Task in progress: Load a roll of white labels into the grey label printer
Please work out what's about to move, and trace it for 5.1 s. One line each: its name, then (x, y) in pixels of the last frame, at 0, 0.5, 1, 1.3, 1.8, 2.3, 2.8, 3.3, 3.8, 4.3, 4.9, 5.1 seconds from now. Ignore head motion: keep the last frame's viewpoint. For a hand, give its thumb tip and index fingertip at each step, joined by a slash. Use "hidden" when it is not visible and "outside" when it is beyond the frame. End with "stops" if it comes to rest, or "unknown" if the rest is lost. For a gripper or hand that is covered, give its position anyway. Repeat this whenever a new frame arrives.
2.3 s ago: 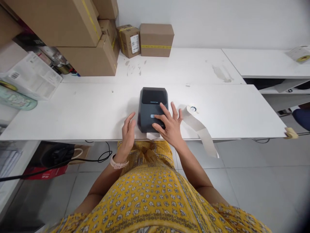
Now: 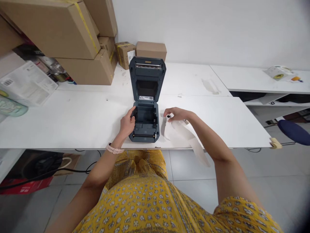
grey label printer: (146, 104) (146, 103) (146, 102) (147, 98) (146, 100) (145, 101) (146, 101) (146, 102) (145, 103) (145, 102) (142, 118) (144, 119)
large white label roll: (183, 123) (183, 121) (159, 116) (144, 113) (144, 116) (143, 116) (143, 116) (143, 116) (144, 116) (144, 116) hidden hidden
left hand: (135, 118)/(136, 107) (135, 117)/(135, 107) (136, 116)/(133, 105) (134, 117)/(133, 105) (133, 118)/(133, 105) (133, 117)/(133, 106) (133, 116)/(133, 107) (135, 116)/(134, 108) (142, 130)/(131, 113) (153, 147)/(155, 127) (113, 125)/(112, 113) (134, 123)/(128, 112)
right hand: (169, 120)/(164, 116) (185, 129)/(181, 116) unknown

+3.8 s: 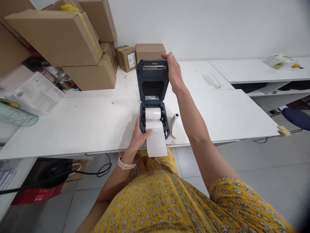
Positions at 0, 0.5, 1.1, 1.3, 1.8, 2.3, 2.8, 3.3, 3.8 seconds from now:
grey label printer: (153, 102) (153, 101) (154, 116) (154, 117) stops
left hand: (152, 128)/(140, 113) (166, 144)/(165, 124) (128, 125)/(125, 114) (146, 122)/(137, 112) (147, 125)/(144, 118) (147, 147)/(145, 152) (153, 151)/(149, 158) (139, 132)/(137, 123) (141, 131)/(138, 121)
right hand: (170, 50)/(159, 53) (170, 54)/(159, 57) (170, 116)/(161, 111) (165, 123)/(168, 112) (163, 125)/(170, 114) (164, 125)/(168, 115) unknown

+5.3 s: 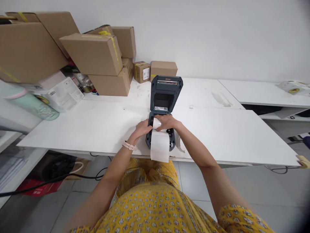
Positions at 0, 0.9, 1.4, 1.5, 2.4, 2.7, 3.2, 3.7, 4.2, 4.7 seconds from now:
large white label roll: (158, 124) (200, 127) stops
small white label roll: (184, 129) (184, 129) (184, 129) (184, 129) (159, 129) stops
left hand: (150, 128)/(151, 123) (150, 127)/(152, 123) (150, 127)/(152, 124) (150, 127)/(153, 123) (153, 125)/(148, 119) (154, 126)/(151, 118) (153, 126)/(151, 118) (157, 134)/(157, 123) (159, 137)/(159, 126) (161, 138)/(160, 128)
right hand: (157, 130)/(154, 117) (200, 132)/(200, 119) (189, 132)/(189, 124) (185, 131)/(187, 123) (160, 128)/(155, 127) (161, 130)/(157, 131) (157, 138)/(155, 133) (157, 138)/(155, 129) (158, 140)/(157, 131) (171, 128)/(169, 120)

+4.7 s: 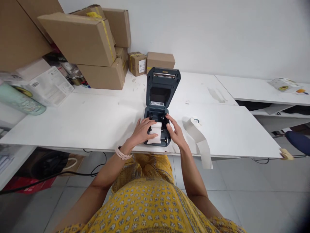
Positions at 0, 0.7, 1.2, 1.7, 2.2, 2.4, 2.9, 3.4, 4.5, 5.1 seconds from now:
grey label printer: (158, 107) (158, 107) (158, 107) (158, 107) (158, 107) (158, 107) (158, 107) (158, 110) (157, 124) (157, 123)
left hand: (157, 134)/(156, 124) (157, 135)/(158, 123) (159, 136)/(160, 125) (157, 135)/(155, 116) (160, 138)/(156, 115) (160, 156)/(160, 133) (154, 145)/(159, 143) (154, 147)/(160, 145) (150, 131)/(147, 123) (156, 148)/(156, 162)
right hand: (167, 124)/(165, 116) (162, 116)/(161, 112) (163, 116)/(161, 113) (160, 119)/(159, 116) (155, 123)/(154, 123) (155, 124)/(154, 124) (176, 72)/(172, 63) (176, 82)/(167, 79) (164, 137)/(172, 126) (164, 137)/(172, 126)

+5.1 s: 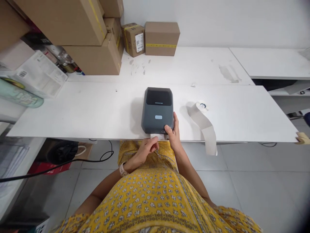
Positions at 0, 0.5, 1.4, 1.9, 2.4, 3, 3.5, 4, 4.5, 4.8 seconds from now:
grey label printer: (158, 111) (157, 110) (158, 106) (159, 94) (159, 92) (159, 92) (159, 92) (158, 92) (159, 92) (158, 87)
large white label roll: (201, 109) (201, 109) (201, 109) (201, 109) (201, 109) (201, 109) (201, 109) (201, 109) (201, 101) (157, 103)
small white label roll: (157, 112) (157, 112) (157, 112) (157, 112) (156, 112) (187, 119) (181, 111) stops
left hand: (157, 137)/(156, 150) (161, 138)/(158, 147) (132, 107)/(137, 97) (149, 110)/(145, 98) (145, 110)/(143, 95) (144, 110)/(145, 98) (144, 110)/(146, 98) (145, 109)/(146, 97) (145, 109)/(144, 98) (144, 109)/(142, 97)
right hand: (164, 125)/(174, 112) (164, 126)/(168, 114) (179, 109)/(178, 88) (171, 74)/(169, 66) (155, 111)/(151, 109) (187, 124)/(190, 120) (178, 117)/(185, 107) (207, 113)/(210, 99) (196, 105)/(191, 97) (157, 113)/(153, 96)

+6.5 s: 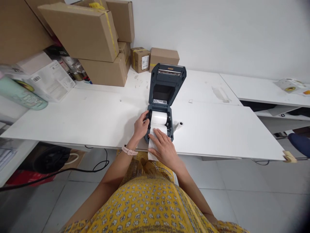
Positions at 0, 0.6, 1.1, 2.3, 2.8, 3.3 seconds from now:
grey label printer: (162, 104) (162, 104) (162, 104) (161, 122) stops
left hand: (148, 119)/(149, 111) (148, 119)/(149, 112) (152, 126)/(149, 115) (151, 127)/(144, 117) (149, 132)/(143, 122) (159, 152)/(158, 156)
right hand: (149, 148)/(149, 135) (149, 148)/(152, 133) (150, 152)/(151, 135) (171, 132)/(169, 126) (171, 134)/(164, 129) (171, 134)/(163, 130)

